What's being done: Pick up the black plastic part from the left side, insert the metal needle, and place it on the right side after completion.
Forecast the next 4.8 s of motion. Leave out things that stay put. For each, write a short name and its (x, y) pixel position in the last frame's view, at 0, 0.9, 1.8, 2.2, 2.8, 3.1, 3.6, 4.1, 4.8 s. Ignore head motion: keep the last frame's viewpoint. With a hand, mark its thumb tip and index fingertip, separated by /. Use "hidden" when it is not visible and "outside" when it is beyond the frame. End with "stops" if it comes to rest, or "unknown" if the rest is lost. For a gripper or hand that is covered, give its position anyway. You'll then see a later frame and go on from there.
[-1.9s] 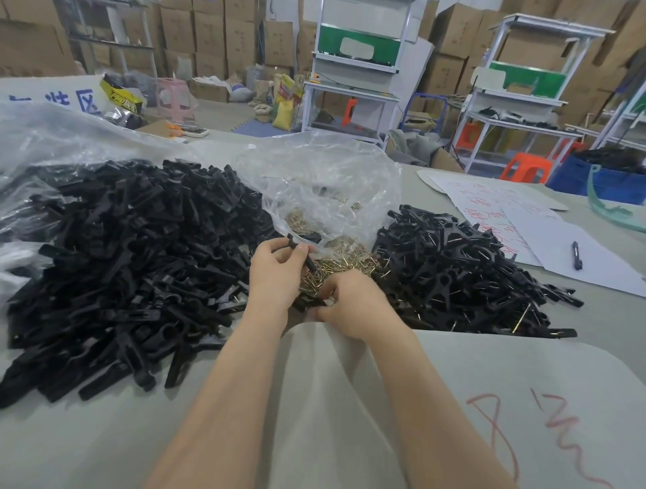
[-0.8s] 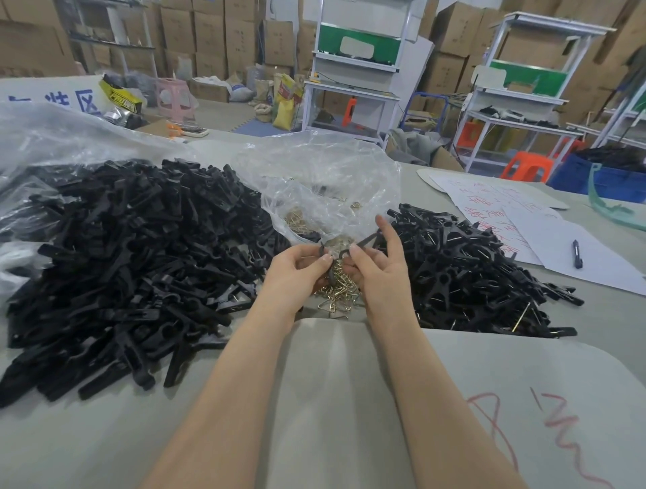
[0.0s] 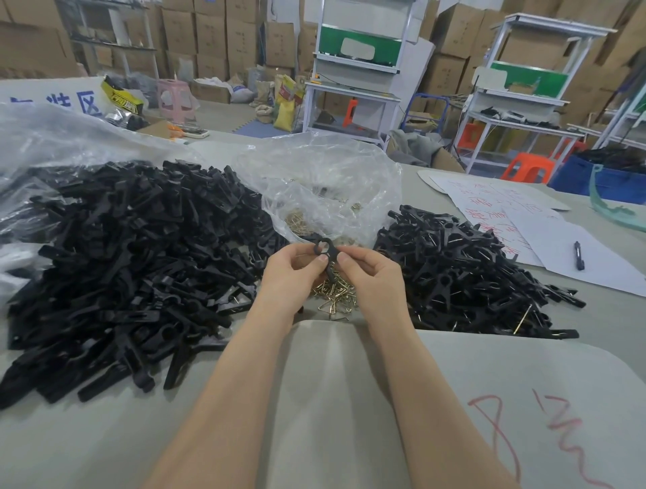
black plastic clip half: (320, 248) (323, 246) (326, 251) (336, 258) (306, 228) (305, 233) (338, 251) (342, 253) (368, 279)
black plastic clip half: (332, 253) (334, 255) (333, 256) (347, 263) (313, 230) (310, 236) (343, 262) (343, 263) (372, 285)
left hand: (326, 256)/(327, 248) (328, 255)/(327, 246) (327, 252)/(329, 243) (337, 254)/(338, 246) (300, 239)/(303, 233) (309, 243)/(311, 242) (335, 263)/(333, 253) (338, 265)/(337, 251) (372, 295)/(359, 285)
right hand: (337, 256)/(335, 247) (340, 255)/(336, 247) (340, 256)/(334, 248) (347, 250)/(349, 248) (334, 286)/(329, 282) (328, 296)/(336, 288) (365, 239)/(366, 241) (352, 247)/(355, 253) (365, 258)/(334, 292)

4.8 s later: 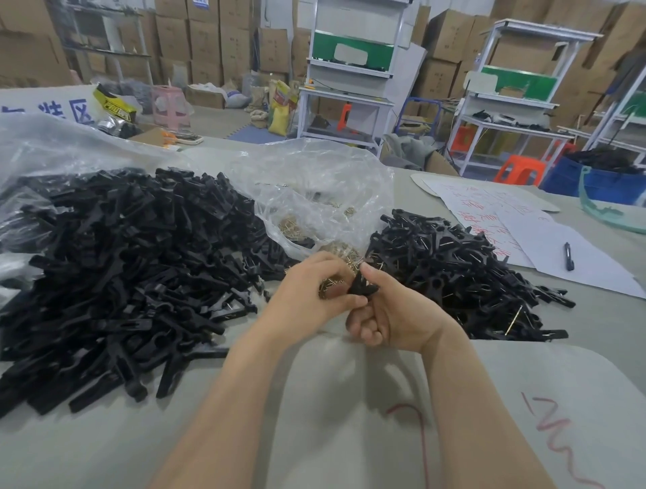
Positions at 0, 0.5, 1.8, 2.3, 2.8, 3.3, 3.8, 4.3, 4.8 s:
black plastic clip half: hidden hidden hidden hidden (331, 255) (325, 263) (321, 256) stops
black plastic clip half: hidden hidden hidden hidden (351, 253) (332, 261) (326, 256) (328, 259) (332, 257)
left hand: (364, 299)/(351, 289) (358, 292)/(359, 277) (196, 239)/(209, 229) (214, 237)/(225, 226) (322, 259)/(331, 265) (318, 259)/(336, 269) (319, 269)/(321, 256) (318, 266)/(320, 251) (318, 263)/(314, 248)
right hand: (356, 263)/(326, 297) (351, 258)/(329, 290) (245, 276)/(250, 272) (257, 272)/(258, 267) (346, 248)/(346, 245) (332, 261)/(331, 260) (326, 267)/(324, 257) (331, 265)/(324, 254) (339, 267)/(332, 252)

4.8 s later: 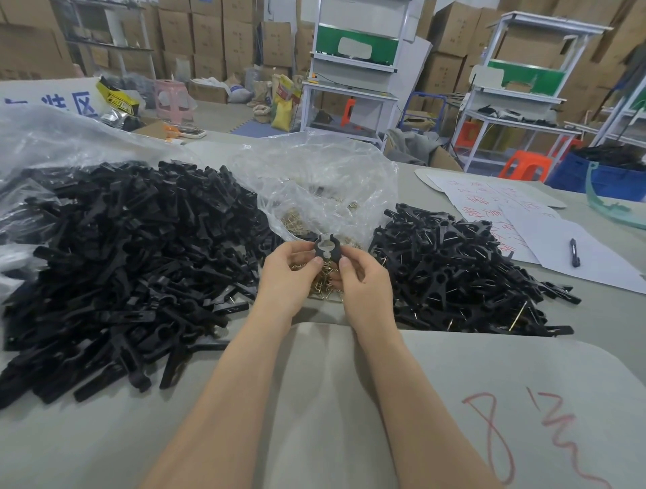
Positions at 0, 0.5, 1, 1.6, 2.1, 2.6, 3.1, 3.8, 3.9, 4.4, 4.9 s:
black plastic clip half: (320, 251) (322, 250) (321, 249) (330, 254) (290, 224) (320, 238) (333, 241) (344, 247) (346, 250) (362, 265) (357, 275)
black plastic clip half: (335, 251) (333, 250) (330, 252) (342, 261) (298, 226) (324, 239) (340, 252) (348, 258) (349, 260) (370, 270) (361, 283)
brass wire spring: hidden hidden hidden hidden hidden (359, 266) (371, 250) (369, 248) (365, 248) (373, 262) hidden
left hand: (321, 257)/(318, 241) (323, 257)/(319, 242) (323, 258)/(324, 250) (328, 248)/(330, 243) (290, 232)/(298, 232) (314, 249)/(323, 249) (333, 258)/(335, 243) (344, 264)/(341, 249) (344, 265)/(342, 251) (364, 282)/(357, 271) (363, 290)/(363, 278)
right hand: (342, 260)/(336, 246) (340, 260)/(333, 247) (339, 259)/(329, 248) (344, 252)/(339, 248) (326, 283)/(333, 283) (363, 261)/(356, 260) (379, 234)/(378, 236) (370, 237)/(368, 241) (366, 238)/(367, 243) (365, 256)/(337, 280) (352, 271)/(336, 286)

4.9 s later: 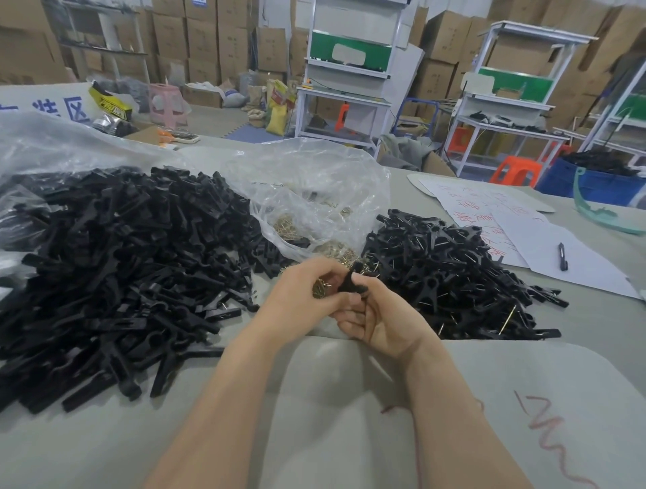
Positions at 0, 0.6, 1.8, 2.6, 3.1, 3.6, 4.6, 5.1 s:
black plastic clip half: hidden hidden (306, 247) (316, 261) (320, 259) (314, 255) (318, 259) (282, 227)
black plastic clip half: hidden hidden (331, 264) (329, 268) (334, 264) (342, 256) (327, 262) (286, 226)
left hand: (355, 295)/(354, 284) (238, 223)/(236, 215) (326, 253)/(324, 266) (317, 271)/(328, 267) (321, 265)/(330, 262) (317, 263)/(323, 256) (325, 268)/(327, 258) (274, 234)/(279, 234)
right hand: (344, 276)/(328, 292) (432, 229)/(455, 199) (325, 267)/(319, 244) (329, 273)/(326, 259) (339, 261)/(337, 257) (337, 263)/(337, 250) (333, 267)/(324, 255) (333, 275)/(332, 270)

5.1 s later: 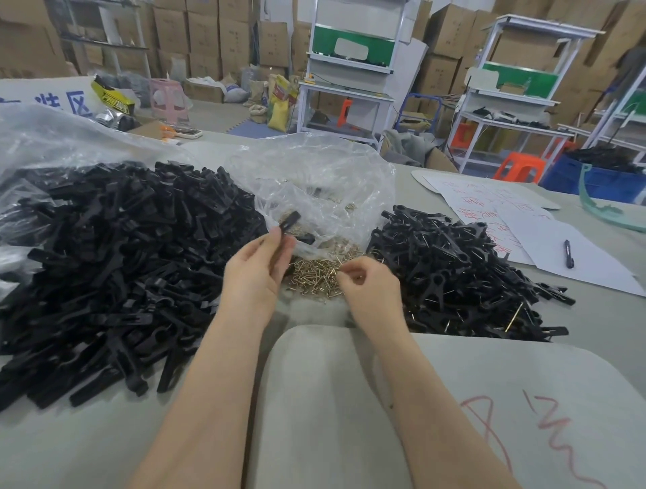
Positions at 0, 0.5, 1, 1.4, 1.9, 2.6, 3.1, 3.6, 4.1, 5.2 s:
black plastic clip half: (288, 223) (272, 243) (303, 234) (304, 244) (326, 247) (340, 255) (350, 262) (369, 272) (361, 284) (428, 213)
black plastic clip half: (292, 222) (278, 239) (311, 237) (314, 246) (332, 256) (345, 266) (351, 273) (377, 281) (367, 292) (435, 218)
brass wire spring: hidden hidden (349, 249) (361, 260) (366, 255) (360, 255) (358, 265) (379, 270) hidden hidden
left hand: (280, 230)/(285, 230) (268, 236)/(284, 238) (305, 242)/(310, 245) (307, 247)/(323, 252) (327, 263)/(325, 251) (333, 269)/(336, 254) (344, 276)/(345, 261) (369, 287)/(367, 276) (371, 300)/(348, 291) (316, 235)/(302, 217)
right hand: (339, 271)/(337, 267) (315, 272)/(314, 277) (354, 255)/(351, 241) (361, 264)/(357, 248) (378, 252)/(377, 241) (359, 247)/(361, 250) (358, 258)/(361, 260) (378, 261)/(341, 291) (358, 272)/(338, 295) (419, 212)/(432, 201)

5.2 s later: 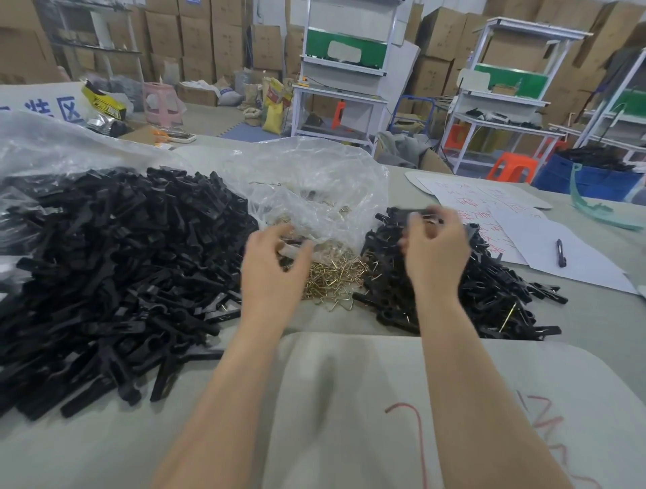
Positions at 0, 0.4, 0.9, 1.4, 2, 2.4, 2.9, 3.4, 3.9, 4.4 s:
black plastic clip half: hidden hidden hidden hidden (300, 264) (304, 279) (314, 265) (318, 264) (317, 262) (325, 258)
black plastic clip half: hidden hidden hidden hidden (332, 249) (324, 284) (330, 259) (331, 262) (325, 263) (334, 268)
left hand: (310, 239)/(296, 221) (207, 242)/(210, 235) (192, 250)/(192, 237) (199, 249)/(199, 236) (299, 255)/(311, 262) (302, 258)/(304, 254) (306, 266)/(312, 258) (314, 267)/(319, 260) (317, 267)/(319, 261) (324, 260)/(329, 243)
right hand: (412, 214)/(425, 203) (274, 276)/(264, 258) (263, 248)/(250, 225) (251, 277)/(248, 266) (328, 266)/(330, 254) (325, 270)/(324, 263) (321, 267)/(325, 249) (328, 273)/(327, 248) (327, 271)/(324, 249) (335, 258)/(325, 253)

